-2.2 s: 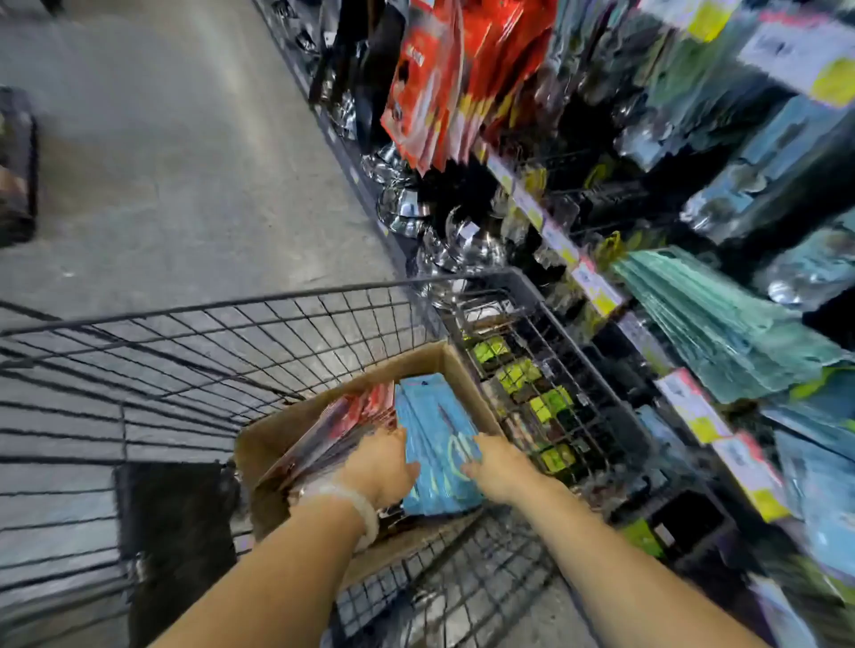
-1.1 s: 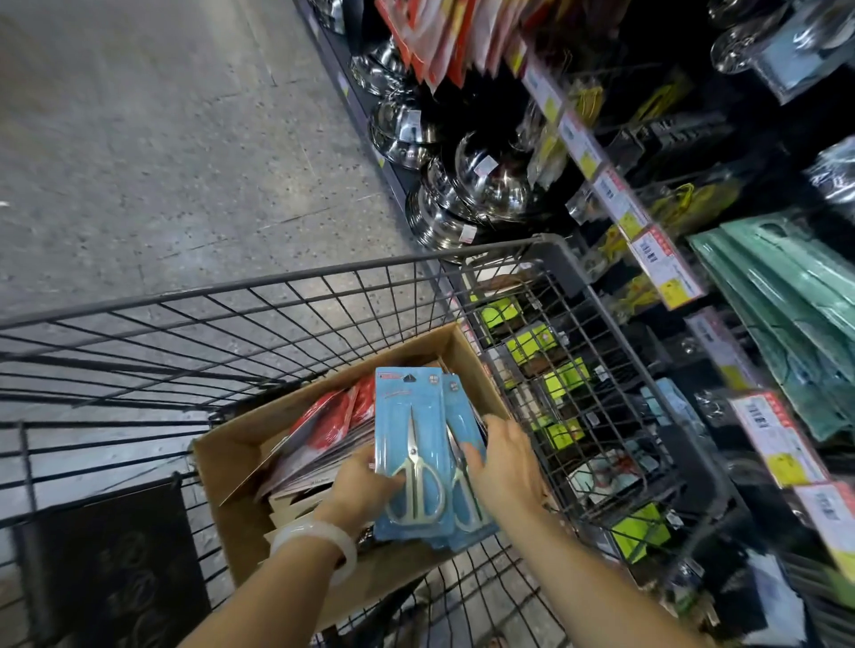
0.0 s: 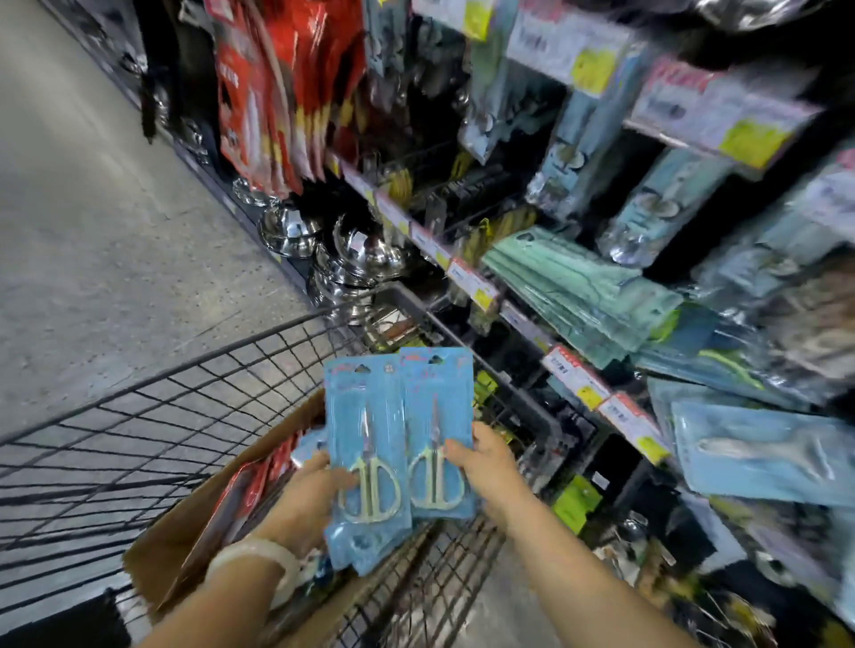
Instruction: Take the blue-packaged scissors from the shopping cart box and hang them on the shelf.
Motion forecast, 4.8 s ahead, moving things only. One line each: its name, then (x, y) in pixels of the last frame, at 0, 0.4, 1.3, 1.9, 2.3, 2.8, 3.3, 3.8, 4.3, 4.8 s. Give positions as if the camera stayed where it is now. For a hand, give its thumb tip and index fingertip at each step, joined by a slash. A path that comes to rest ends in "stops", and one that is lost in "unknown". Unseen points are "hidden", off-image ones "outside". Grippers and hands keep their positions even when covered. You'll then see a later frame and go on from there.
blue-packaged scissors: (366, 453) (677, 522) hidden hidden hidden hidden hidden hidden hidden hidden
blue-packaged scissors: (437, 432) (828, 603) hidden hidden hidden hidden hidden hidden hidden hidden
left hand: (354, 485)/(361, 456) (664, 556)/(665, 547) unknown
right hand: (442, 440)/(442, 427) (807, 605)/(829, 606) unknown

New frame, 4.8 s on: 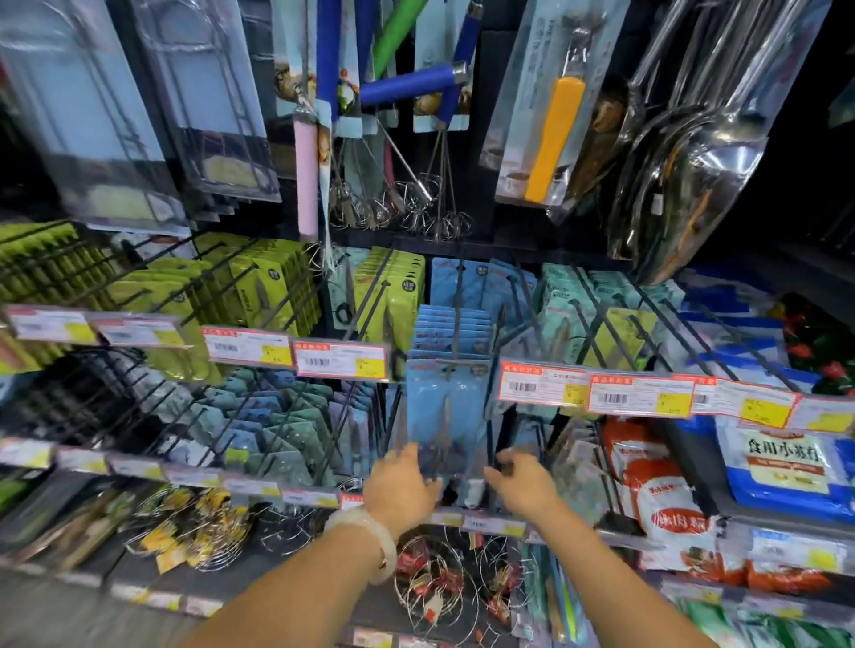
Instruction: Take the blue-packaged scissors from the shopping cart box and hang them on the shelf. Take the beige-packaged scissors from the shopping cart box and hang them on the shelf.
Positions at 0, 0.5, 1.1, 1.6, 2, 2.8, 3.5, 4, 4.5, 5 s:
left hand: (436, 476)/(416, 443) (110, 496)/(90, 433) outside outside outside outside outside outside outside outside
right hand: (483, 468)/(492, 462) (165, 482)/(166, 431) outside outside outside outside outside outside outside outside

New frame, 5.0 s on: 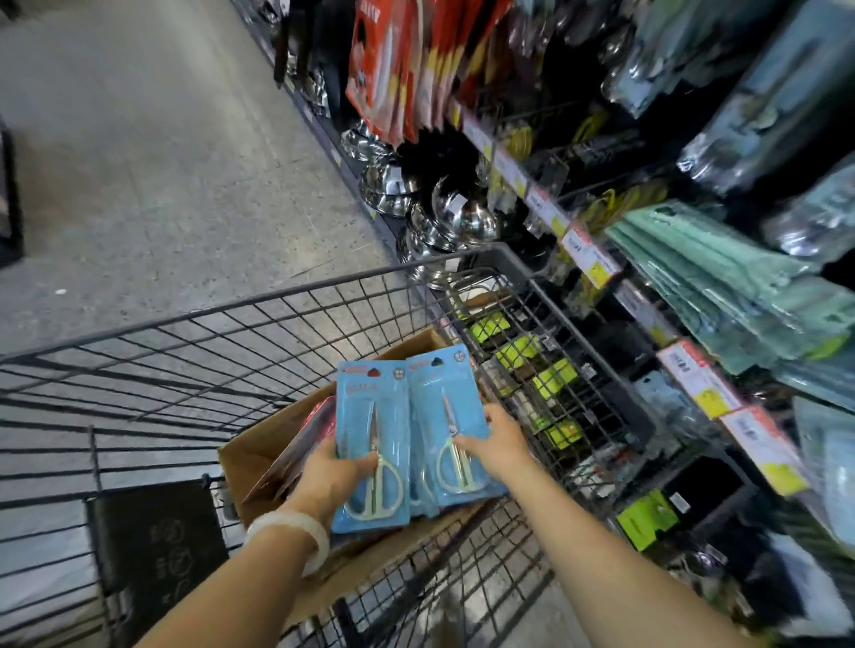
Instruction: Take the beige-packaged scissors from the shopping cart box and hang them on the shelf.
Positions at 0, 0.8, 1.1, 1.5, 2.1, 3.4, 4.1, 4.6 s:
blue-packaged scissors: (373, 445) outside hidden hidden hidden hidden hidden hidden
left hand: (381, 455)/(370, 439) outside unknown

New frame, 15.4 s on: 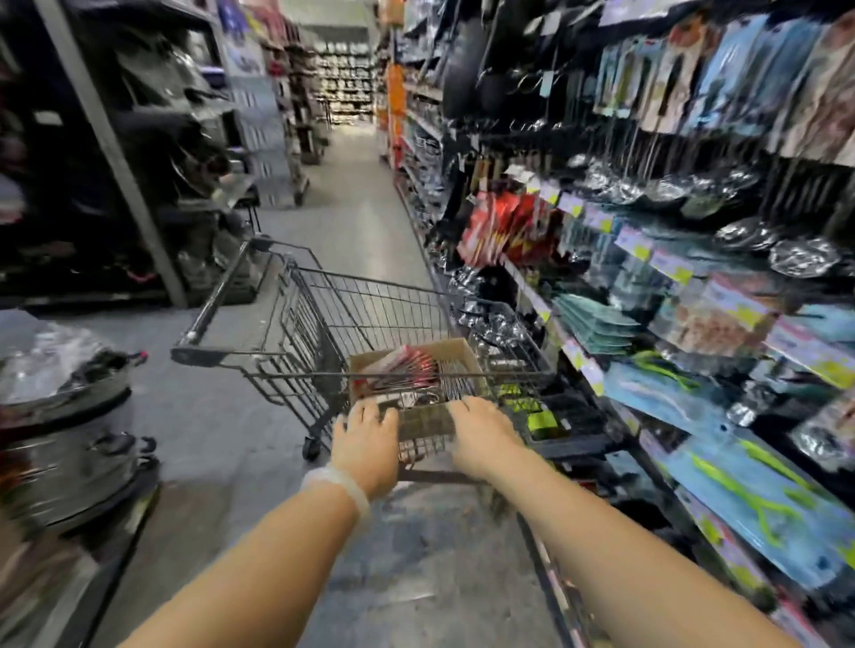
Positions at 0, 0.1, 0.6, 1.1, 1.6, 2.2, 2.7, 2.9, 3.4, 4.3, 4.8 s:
beige-packaged black scissors: hidden hidden (406, 396) (406, 396) (406, 396) (385, 356) (353, 368) (352, 371) (365, 333) (604, 377) outside
beige-packaged black scissors: hidden hidden hidden hidden hidden hidden (399, 386) (398, 399) (414, 352) (669, 411) outside
left hand: (395, 453)/(389, 405) (393, 407)/(388, 366) (397, 337)/(395, 315) (383, 331)/(380, 321) (383, 381)/(377, 377) (392, 355)/(385, 359) (358, 365)/(348, 368) (356, 370)/(345, 370) (370, 329)/(359, 334) (595, 371)/(594, 375) outside/(844, 637)
right hand: (451, 440)/(449, 404) (451, 398)/(455, 369) (440, 333)/(444, 316) (421, 330)/(424, 324) (416, 392)/(412, 390) (403, 352)/(400, 353) (406, 381)/(406, 380) (410, 399)/(406, 391) (423, 352)/(421, 353) (680, 430)/(675, 434) outside

